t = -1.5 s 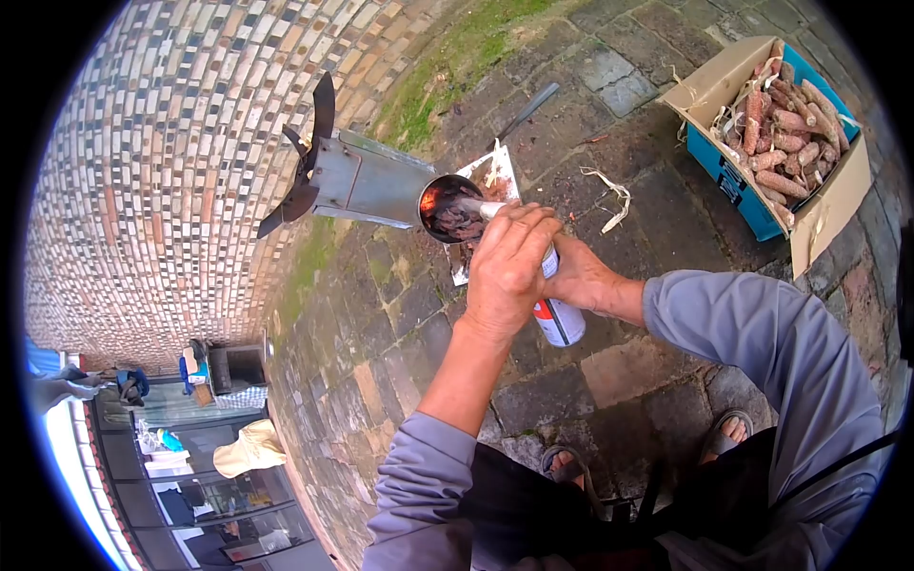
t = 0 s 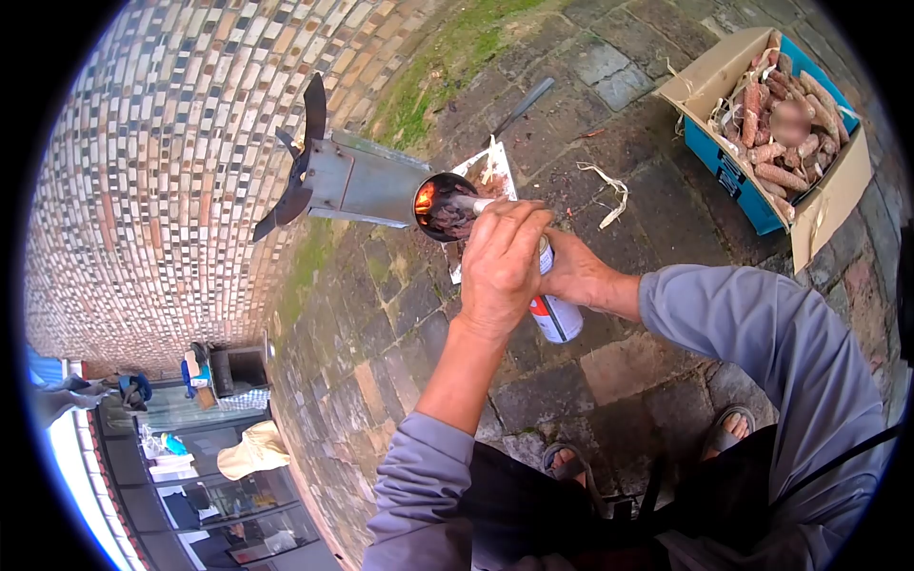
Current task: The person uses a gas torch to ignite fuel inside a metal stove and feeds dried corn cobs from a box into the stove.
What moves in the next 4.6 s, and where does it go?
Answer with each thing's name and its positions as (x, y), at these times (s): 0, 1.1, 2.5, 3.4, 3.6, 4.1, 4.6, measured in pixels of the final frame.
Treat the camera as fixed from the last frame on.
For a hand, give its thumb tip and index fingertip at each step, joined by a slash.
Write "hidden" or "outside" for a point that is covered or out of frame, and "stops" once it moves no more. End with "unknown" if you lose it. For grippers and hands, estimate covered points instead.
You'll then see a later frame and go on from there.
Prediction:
gas torch with red and white canister: (541, 278) (537, 278) (528, 281) (482, 288) (481, 295) (488, 308) (493, 307)
left hand: (533, 237)/(544, 211) (557, 404)/(568, 372) (562, 405)/(568, 367) (568, 431)/(563, 412) (570, 437)/(563, 419) (575, 440)/(573, 422) (577, 441)/(571, 425)
right hand: (512, 288)/(520, 248) (510, 291)/(514, 251) (501, 278)/(498, 257) (462, 267)/(467, 254) (462, 275)/(468, 261) (458, 294)/(470, 278) (463, 301)/(480, 277)

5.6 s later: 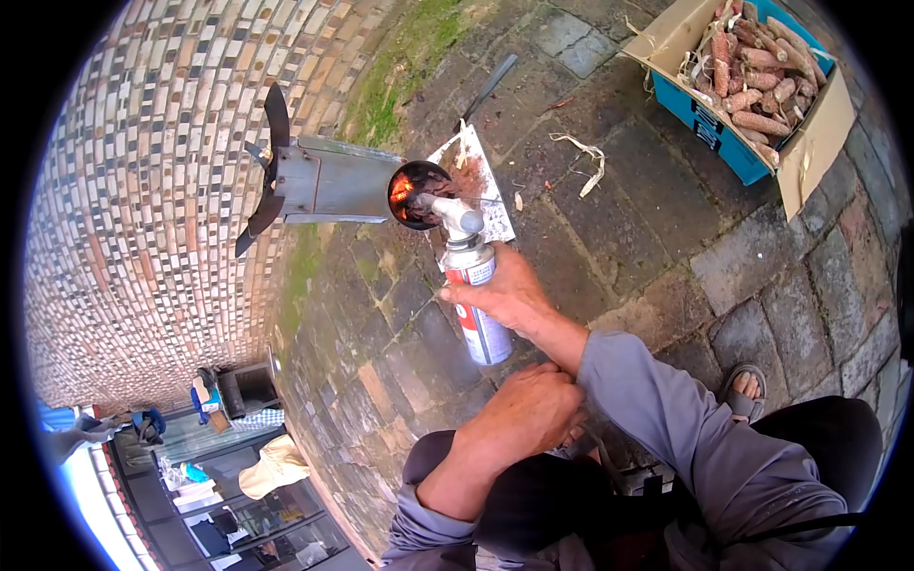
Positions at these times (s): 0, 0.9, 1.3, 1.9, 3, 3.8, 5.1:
left hand: (576, 417)/(573, 400) (574, 421)/(570, 404) (577, 418)/(572, 399) (579, 405)/(566, 386) stops
right hand: (448, 294)/(472, 260) (442, 288)/(454, 262) (454, 268)/(453, 258) (454, 248)/(452, 244) (447, 255)/(448, 249) stops

